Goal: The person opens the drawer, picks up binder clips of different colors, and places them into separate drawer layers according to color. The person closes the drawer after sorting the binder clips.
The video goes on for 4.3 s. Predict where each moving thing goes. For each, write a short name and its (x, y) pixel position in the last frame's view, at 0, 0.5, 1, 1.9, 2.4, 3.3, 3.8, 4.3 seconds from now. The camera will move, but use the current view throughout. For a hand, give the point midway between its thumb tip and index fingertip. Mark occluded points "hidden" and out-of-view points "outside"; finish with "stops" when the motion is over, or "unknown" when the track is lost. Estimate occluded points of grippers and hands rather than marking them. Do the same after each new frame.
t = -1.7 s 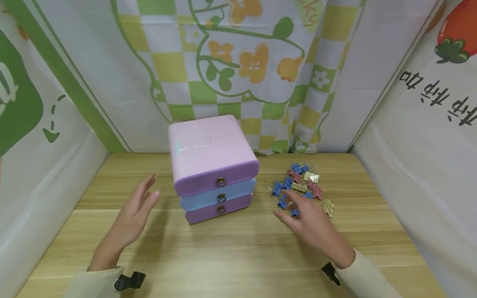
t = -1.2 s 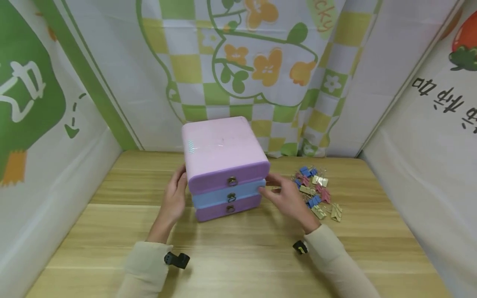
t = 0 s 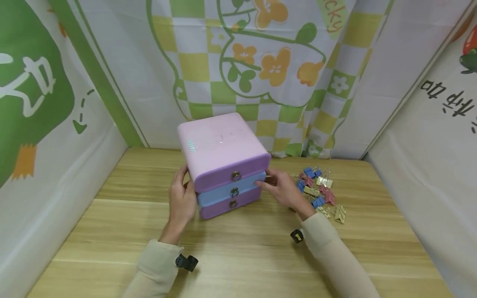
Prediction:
purple drawer with ring pull: (233, 172) (232, 173) (232, 173) (233, 174) (236, 183) (241, 192) stops
left hand: (186, 169) (175, 125) (192, 126) (192, 126) (192, 126) (191, 126) (187, 126) (187, 138)
right hand: (249, 174) (245, 182) (229, 182) (227, 180) (234, 193) (243, 215) (247, 223) (278, 214)

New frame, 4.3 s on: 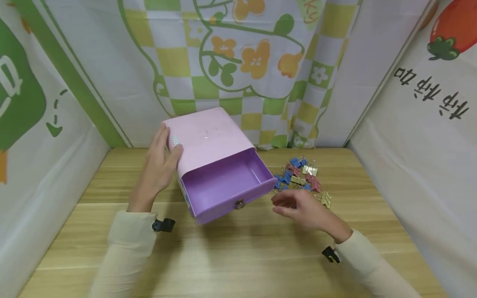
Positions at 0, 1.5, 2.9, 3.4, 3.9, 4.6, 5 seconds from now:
blue binder clip: (282, 194) (282, 194) (289, 185) (284, 160) (254, 162) (211, 188) (204, 200)
left hand: (170, 136) (171, 152) unknown
right hand: (265, 205) (288, 199) (286, 179) (282, 154) (255, 154) (212, 176) (204, 190)

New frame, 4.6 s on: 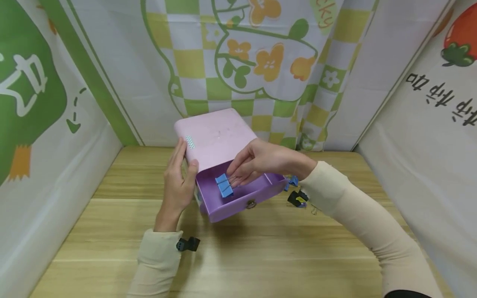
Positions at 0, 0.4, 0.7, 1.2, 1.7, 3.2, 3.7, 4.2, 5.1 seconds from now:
blue binder clip: (224, 186) (217, 198) stops
blue binder clip: (303, 202) (303, 202) (303, 202) (303, 202) (303, 202) hidden hidden hidden (285, 198)
right hand: (226, 175) (218, 188) (214, 192) (229, 178) (268, 156) (277, 196) unknown

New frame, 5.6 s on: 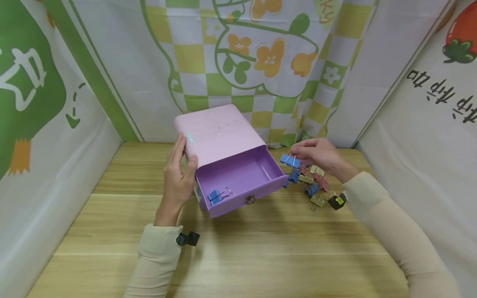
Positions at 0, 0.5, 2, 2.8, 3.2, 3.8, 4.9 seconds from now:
blue binder clip: (291, 161) (276, 156) (232, 193) (236, 192) stops
right hand: (283, 150) (269, 142) (223, 180) (250, 148) (267, 137) (273, 157) (278, 184)

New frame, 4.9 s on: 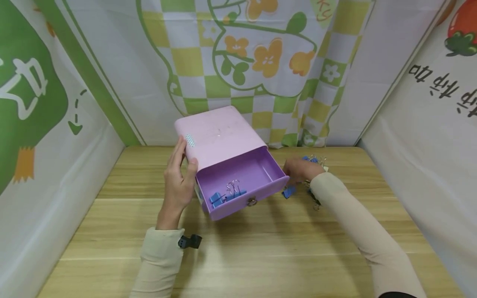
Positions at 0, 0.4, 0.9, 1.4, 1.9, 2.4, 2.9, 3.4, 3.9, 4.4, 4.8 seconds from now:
blue binder clip: (288, 192) (283, 204) (283, 177) (284, 148) (262, 160) (245, 174) (240, 179) (232, 181) stops
right hand: (279, 185) (278, 194) (279, 168) (283, 144) (264, 152) (245, 164) (239, 171) (232, 174) (245, 161) (274, 148) (283, 161)

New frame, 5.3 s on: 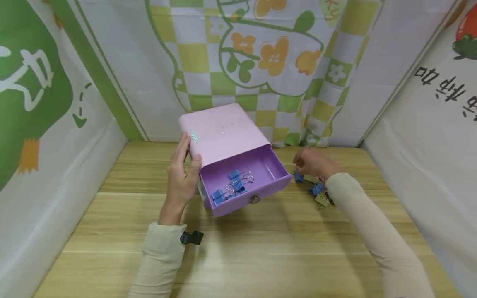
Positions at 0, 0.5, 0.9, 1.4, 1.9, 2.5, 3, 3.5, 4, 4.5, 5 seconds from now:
blue binder clip: (299, 176) (298, 179) (298, 184) (292, 198) (287, 191) (294, 148) (274, 158) (258, 176) (248, 183) stops
right hand: (288, 166) (286, 171) (286, 177) (285, 189) (283, 180) (292, 143) (273, 149) (256, 166) (248, 179) (257, 168) (286, 158)

